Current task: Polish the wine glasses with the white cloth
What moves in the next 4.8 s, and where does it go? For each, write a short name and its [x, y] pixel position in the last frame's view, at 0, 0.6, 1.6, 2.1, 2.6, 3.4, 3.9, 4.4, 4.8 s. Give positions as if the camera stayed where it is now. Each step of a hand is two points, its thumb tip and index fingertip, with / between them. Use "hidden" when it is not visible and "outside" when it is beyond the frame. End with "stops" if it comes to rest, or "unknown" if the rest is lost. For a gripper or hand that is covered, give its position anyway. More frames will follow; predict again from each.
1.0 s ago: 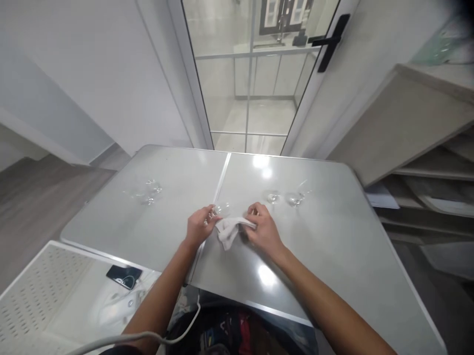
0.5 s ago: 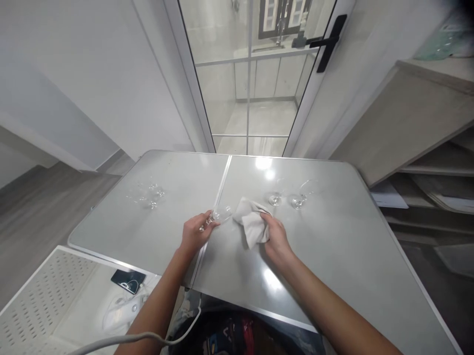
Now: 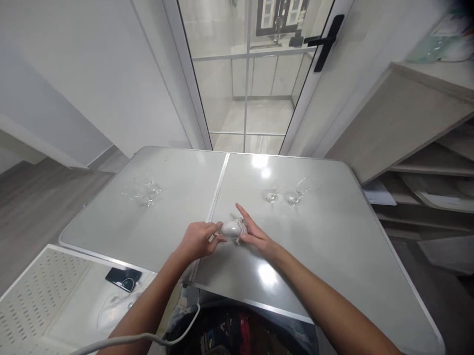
white cloth: [236, 230] [237, 228] [251, 208] [241, 214] [244, 210] [240, 213] [244, 212] [240, 216] [244, 212]
clear wine glass: [230, 230] [230, 227] [242, 211] [232, 208] [235, 206] [233, 207] [234, 208] [233, 210] [237, 207]
left hand: [223, 236]/[224, 226] [221, 235]/[221, 229] [237, 213]/[238, 205] [222, 188]/[221, 197] stops
right hand: [242, 237]/[238, 205] [240, 237]/[240, 203] [246, 218]/[243, 206] [240, 222]/[238, 206] [241, 215]/[242, 201] [241, 215]/[240, 205] [243, 212]/[244, 203] [243, 210]/[245, 201] [244, 212]/[247, 200]

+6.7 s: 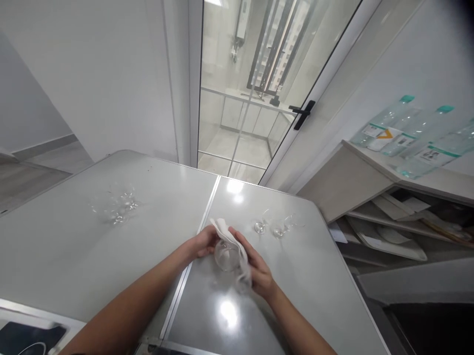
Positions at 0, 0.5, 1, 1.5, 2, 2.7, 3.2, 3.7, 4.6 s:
white cloth: [236, 251] [236, 233] [225, 241] [226, 256] [231, 257] [244, 240] [239, 250] [227, 268] [278, 268]
clear wine glass: [226, 253] [234, 231] [230, 234] [229, 238] [227, 233] [219, 218] [231, 243] [228, 241] [293, 246]
right hand: [247, 270]/[233, 234] [222, 240]/[235, 222] [217, 245]/[225, 228] [217, 249]/[218, 240] [232, 246]/[226, 257] [250, 230]/[244, 230] [235, 243]/[238, 246] [229, 278]/[221, 255] [290, 282]/[279, 251]

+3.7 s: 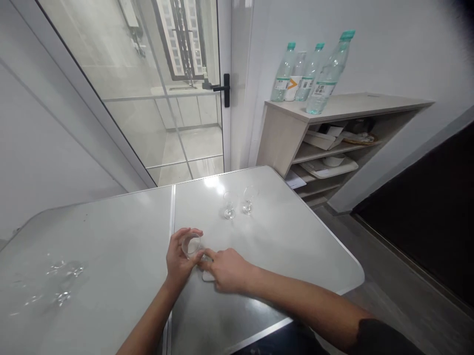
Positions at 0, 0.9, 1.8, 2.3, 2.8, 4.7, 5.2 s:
white cloth: [208, 272] [256, 242] [196, 239] [194, 242] [190, 249] hidden [204, 256]
clear wine glass: [196, 249] [259, 216] [255, 223] stops
clear wine glass: [50, 299] [50, 299] [50, 299] [50, 299] [50, 299] [50, 299] [32, 316]
left hand: [202, 250]/[188, 231] [199, 240]/[186, 253] [185, 229]/[187, 229] [180, 229]/[183, 231] unknown
right hand: [213, 280]/[198, 264] [268, 247]/[252, 226] [207, 231]/[205, 228] [202, 240]/[200, 222] [203, 238]/[196, 239] unknown

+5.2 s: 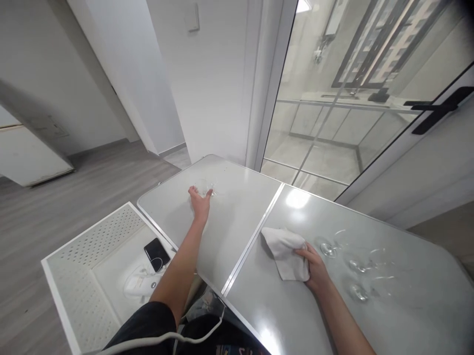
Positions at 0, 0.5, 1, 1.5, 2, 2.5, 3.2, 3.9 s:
white cloth: [287, 253] [297, 235] [285, 249] [291, 258] [304, 266] [297, 263] [296, 263] [300, 266]
clear wine glass: [197, 195] [277, 229] [279, 244] [282, 251] [291, 252] [288, 254] [291, 254] [293, 257]
left hand: [211, 189]/[196, 185] [274, 234]/[278, 218] [277, 249]/[285, 236] [280, 263]/[287, 243] [280, 251]/[289, 241] [279, 251]/[285, 246] [281, 256]/[286, 246] [282, 255]/[284, 247]
right hand: [295, 250]/[291, 239] [294, 247]/[295, 233] [286, 253]/[286, 233] [292, 274]/[279, 255] [301, 266]/[318, 239] [296, 276]/[295, 246] [295, 269]/[293, 241] [309, 260]/[304, 237]

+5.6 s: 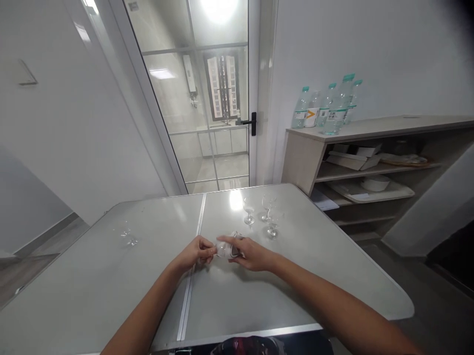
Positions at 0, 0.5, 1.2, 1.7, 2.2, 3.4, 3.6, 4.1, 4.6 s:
white cloth: [229, 248] [230, 246] [231, 241] [230, 244] [238, 244] [232, 252] [235, 260] [245, 255] [245, 250]
clear wine glass: [224, 248] [225, 247] [226, 242] [225, 246] [232, 246] [228, 251] [231, 256] [236, 254] [236, 251]
left hand: [219, 250]/[211, 263] [220, 250]/[216, 261] [218, 244]/[217, 252] [218, 243]/[214, 257] [221, 250]/[214, 260] [217, 252]/[206, 263] [222, 256]/[212, 267] [223, 255]/[222, 257] [223, 254]/[221, 255]
right hand: [230, 259]/[219, 236] [233, 258]/[221, 236] [230, 250]/[223, 237] [232, 253]/[223, 236] [231, 246]/[228, 232] [239, 238]/[225, 238] [240, 256]/[224, 247] [233, 250]/[239, 255] [231, 247]/[229, 257]

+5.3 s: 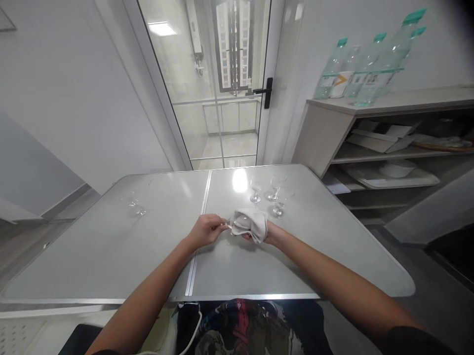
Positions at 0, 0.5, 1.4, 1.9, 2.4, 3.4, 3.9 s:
white cloth: [250, 225] [249, 222] [244, 215] [238, 225] [232, 225] [232, 238] [236, 236]
clear wine glass: [241, 224] [239, 219] [228, 210] [232, 207] [227, 210] [221, 213] [219, 216]
left hand: [226, 227]/[225, 228] [223, 223]/[223, 223] [219, 216]/[220, 220] [234, 220]/[236, 226] [228, 222]/[234, 220] [222, 210]/[222, 200] [216, 209]/[219, 199]
right hand: [237, 221]/[236, 228] [240, 213]/[237, 217] [252, 212]/[245, 203] [240, 224]/[239, 215] [235, 221]/[231, 215] [229, 239]/[227, 236] [229, 235]/[227, 236]

